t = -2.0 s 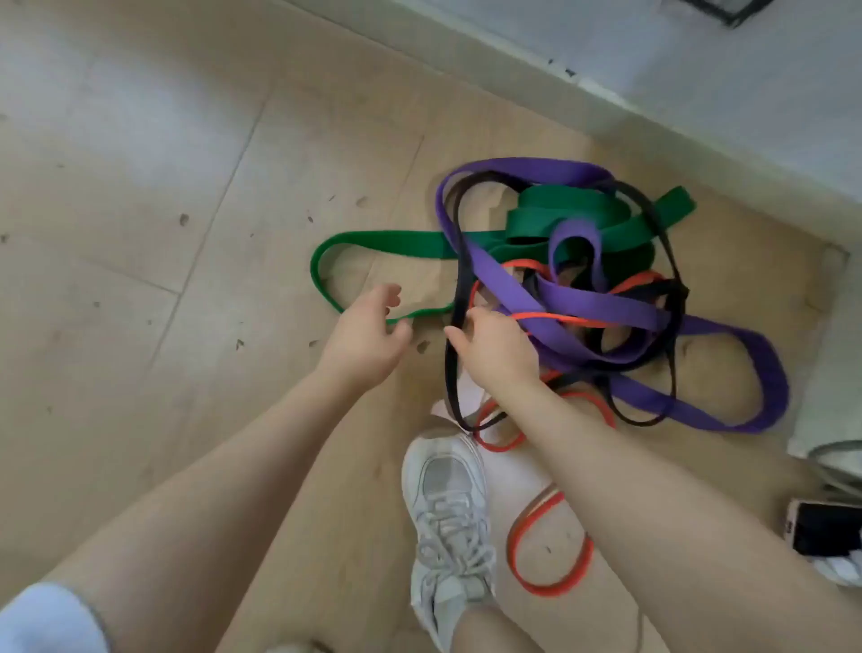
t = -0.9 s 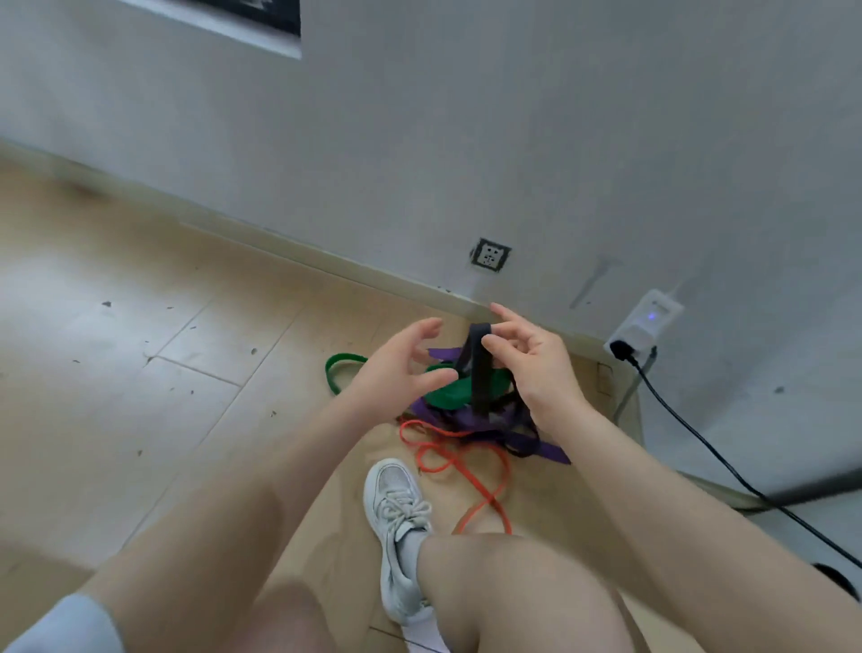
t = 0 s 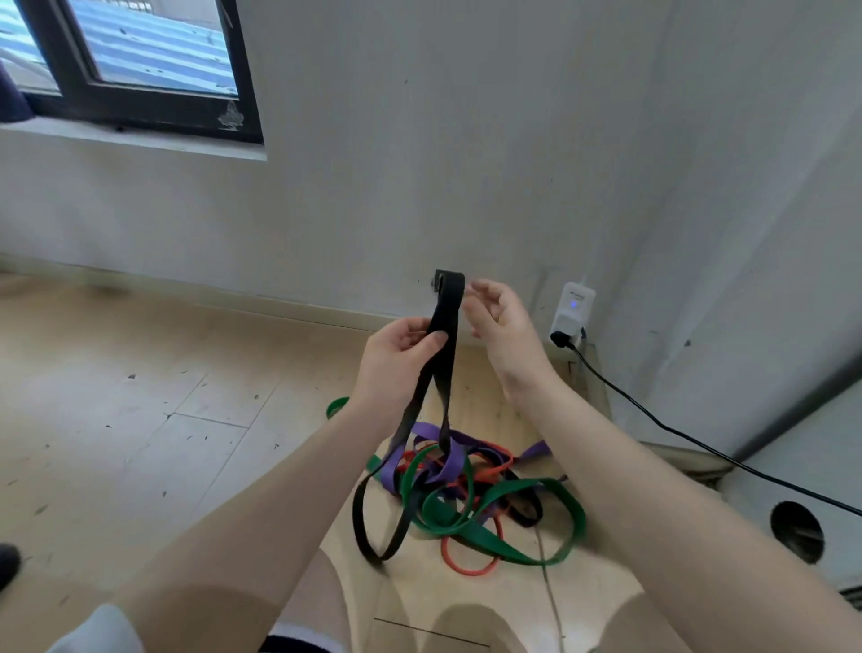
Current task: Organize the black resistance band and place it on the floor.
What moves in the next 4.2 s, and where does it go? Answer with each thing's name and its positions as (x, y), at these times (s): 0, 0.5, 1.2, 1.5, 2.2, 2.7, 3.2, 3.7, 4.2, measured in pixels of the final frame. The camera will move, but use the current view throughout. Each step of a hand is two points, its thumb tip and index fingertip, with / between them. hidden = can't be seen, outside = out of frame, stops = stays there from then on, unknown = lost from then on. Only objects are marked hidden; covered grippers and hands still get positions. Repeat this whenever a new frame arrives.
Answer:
black resistance band: (434, 390) (443, 352) (417, 295) (415, 331) (416, 330) (407, 364) (409, 390) (424, 377) (392, 389)
left hand: (442, 333)/(447, 324) (425, 281)/(427, 281) (424, 308)/(425, 301) (418, 259)/(413, 275) (418, 350)/(416, 333) (418, 363)/(399, 342) (394, 339)/(386, 329) (424, 366)/(436, 363) (396, 369)/(398, 360)
right hand: (456, 301)/(467, 282) (440, 369)/(437, 368) (481, 219)/(446, 250) (394, 402)/(417, 350) (429, 273)/(422, 280) (443, 295)/(428, 314) (421, 434)/(428, 432) (432, 345)/(427, 350) (428, 402)/(423, 411)

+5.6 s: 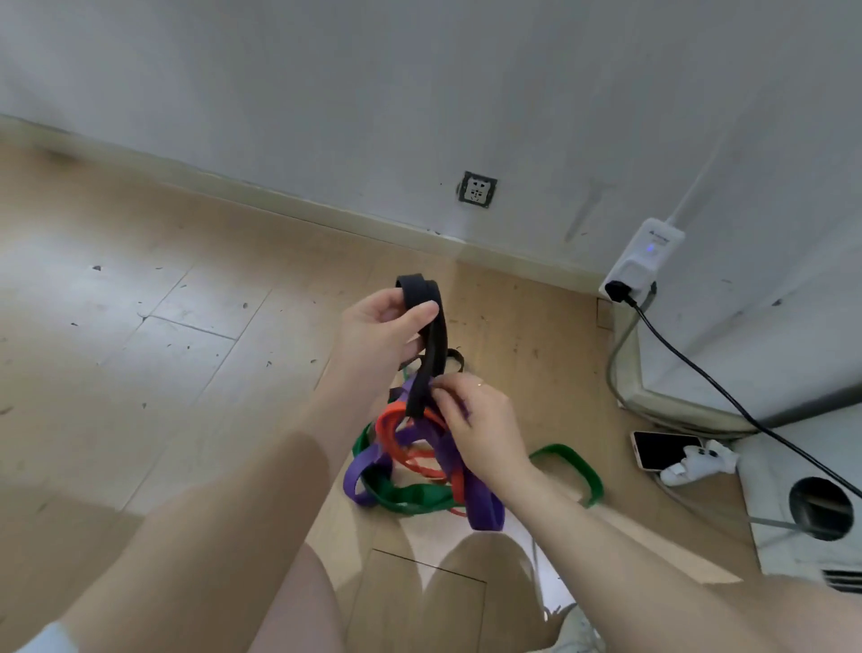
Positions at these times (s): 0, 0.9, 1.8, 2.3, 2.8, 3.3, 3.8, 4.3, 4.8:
black resistance band: (430, 343) (418, 350) (450, 345) (452, 361) (526, 391) (568, 381) (520, 378) (455, 388) (439, 398)
purple resistance band: (438, 458) (477, 382) (444, 446) (441, 467) (490, 480) (484, 481) (482, 455) (471, 441) (482, 493)
orange resistance band: (420, 442) (480, 381) (426, 446) (436, 460) (479, 463) (448, 449) (477, 456) (463, 432) (411, 487)
left hand: (433, 307)/(433, 293) (425, 309)/(426, 297) (445, 349)/(463, 304) (441, 351)/(456, 318) (473, 435)/(462, 386) (511, 467)/(513, 399) (517, 325)/(528, 342) (478, 366)/(468, 358) (431, 334)/(423, 335)
right hand: (439, 390)/(428, 382) (501, 310)/(491, 292) (451, 348)/(440, 333) (458, 336)/(437, 340) (553, 314)/(530, 317) (609, 318)/(576, 292) (483, 457)/(507, 413) (457, 404)/(452, 380) (432, 428)/(418, 407)

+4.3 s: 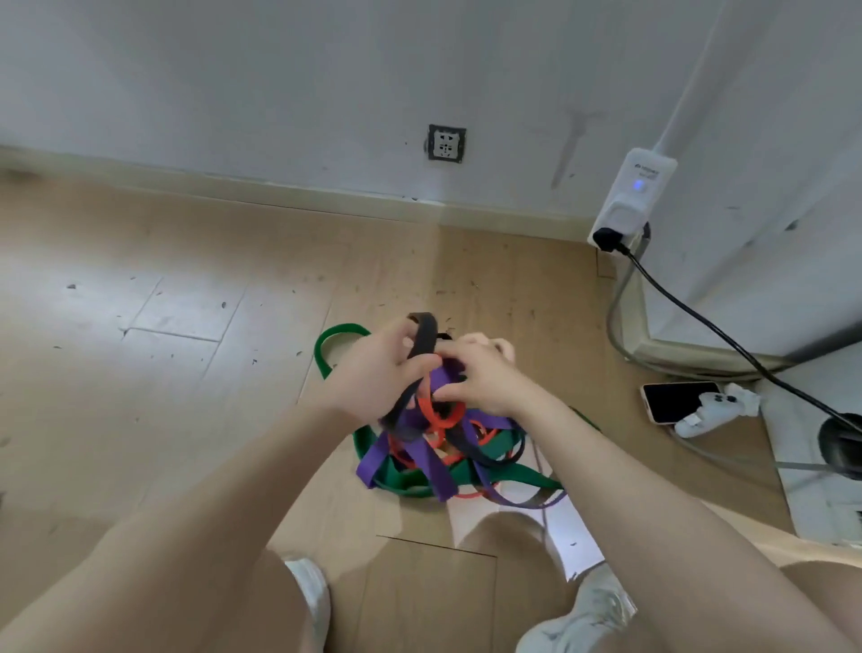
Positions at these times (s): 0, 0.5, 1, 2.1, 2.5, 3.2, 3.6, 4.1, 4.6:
black resistance band: (415, 377) (399, 390) (491, 361) (516, 256) outside hidden outside (610, 185) (711, 9)
purple resistance band: (428, 438) (472, 490) stops
orange resistance band: (438, 420) (384, 538) stops
left hand: (436, 350)/(428, 341) (379, 321)/(376, 322) (463, 275)/(479, 245) outside unknown
right hand: (428, 390)/(422, 364) (395, 423)/(379, 402) (513, 251)/(501, 245) (508, 215)/(511, 135) outside unknown

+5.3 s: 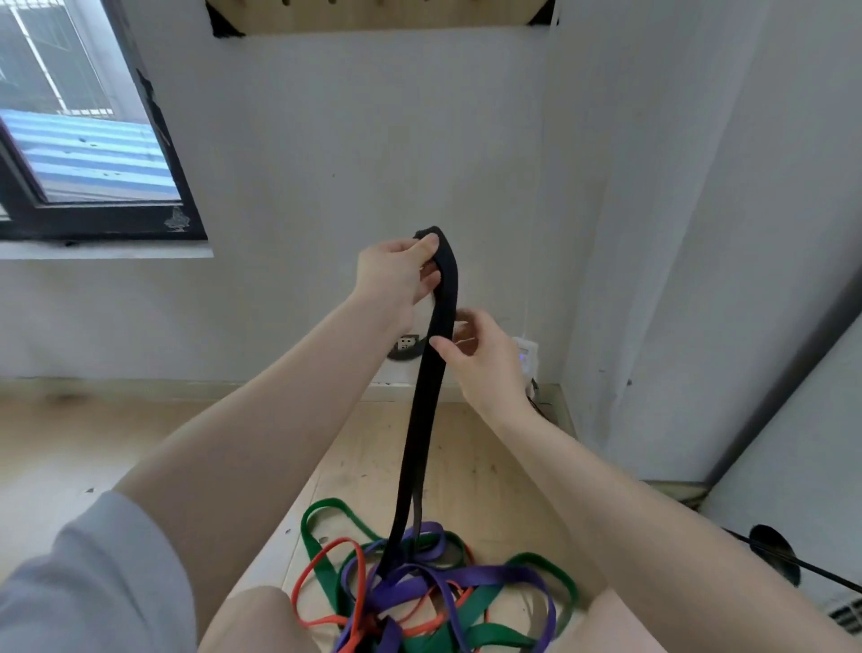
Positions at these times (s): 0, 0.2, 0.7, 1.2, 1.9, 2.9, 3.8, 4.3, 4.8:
black resistance band: (431, 370) (433, 346) (453, 434) (460, 469) (452, 472) (417, 514) (417, 515) (413, 518) (431, 490)
left hand: (434, 239)/(435, 248) (404, 193)/(425, 212) (459, 364)/(459, 340) (467, 394)/(458, 370) (421, 436)/(411, 415) (415, 436)/(417, 413) (423, 419)/(419, 415) (421, 413)/(421, 399) (417, 409)/(415, 381)
right hand: (434, 332)/(444, 308) (445, 286)/(441, 271) (457, 329)/(457, 336) (457, 399)/(448, 366) (480, 384)/(491, 371) (427, 425)/(412, 411) (424, 431)/(431, 410) (417, 441)/(421, 415) (417, 445)/(411, 422)

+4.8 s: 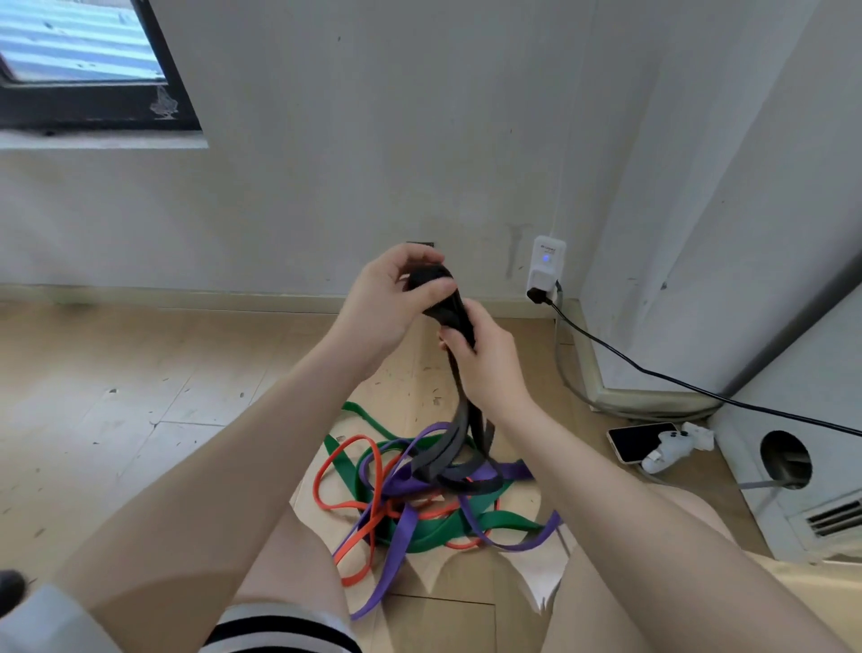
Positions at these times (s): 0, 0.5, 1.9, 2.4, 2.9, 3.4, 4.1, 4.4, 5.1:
black resistance band: (461, 370) (523, 410) (401, 365) (410, 365) (411, 361) (412, 354) (409, 356) (408, 355) (410, 341)
left hand: (448, 282)/(446, 252) (480, 320)/(490, 299) (330, 375)/(330, 367) (406, 384)/(422, 363) (406, 393)/(410, 384) (406, 367)/(409, 359) (371, 359)/(376, 356) (368, 359)/(375, 356) (369, 350)/(376, 342)
right hand: (444, 327)/(438, 303) (481, 357)/(473, 317) (367, 377)/(370, 355) (477, 364)/(493, 357) (458, 365)/(465, 367) (473, 384)/(472, 374) (431, 370)/(430, 349) (434, 367)/(432, 338) (453, 345)/(451, 338)

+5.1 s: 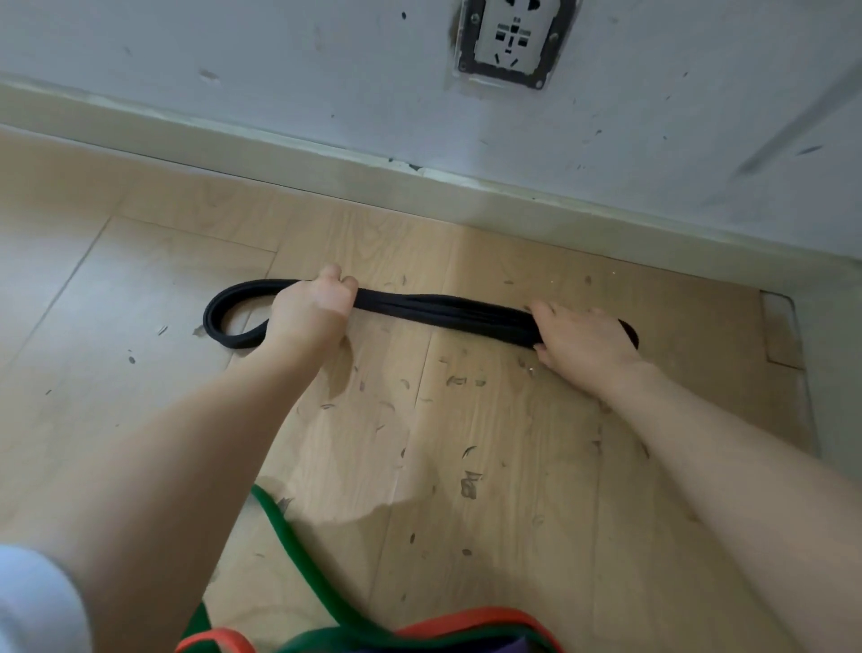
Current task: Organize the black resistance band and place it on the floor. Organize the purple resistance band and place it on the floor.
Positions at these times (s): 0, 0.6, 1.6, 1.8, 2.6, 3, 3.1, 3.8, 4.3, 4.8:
black resistance band: (424, 312) (444, 290) (466, 372) stops
purple resistance band: (509, 646) (509, 646) (509, 646) outside outside hidden hidden hidden hidden hidden
left hand: (315, 309)/(336, 283) (346, 293)/(360, 242) (389, 448)/(405, 419) outside/(362, 595) outside unknown
right hand: (529, 332)/(523, 306) (549, 350)/(568, 313) outside outside outside unknown

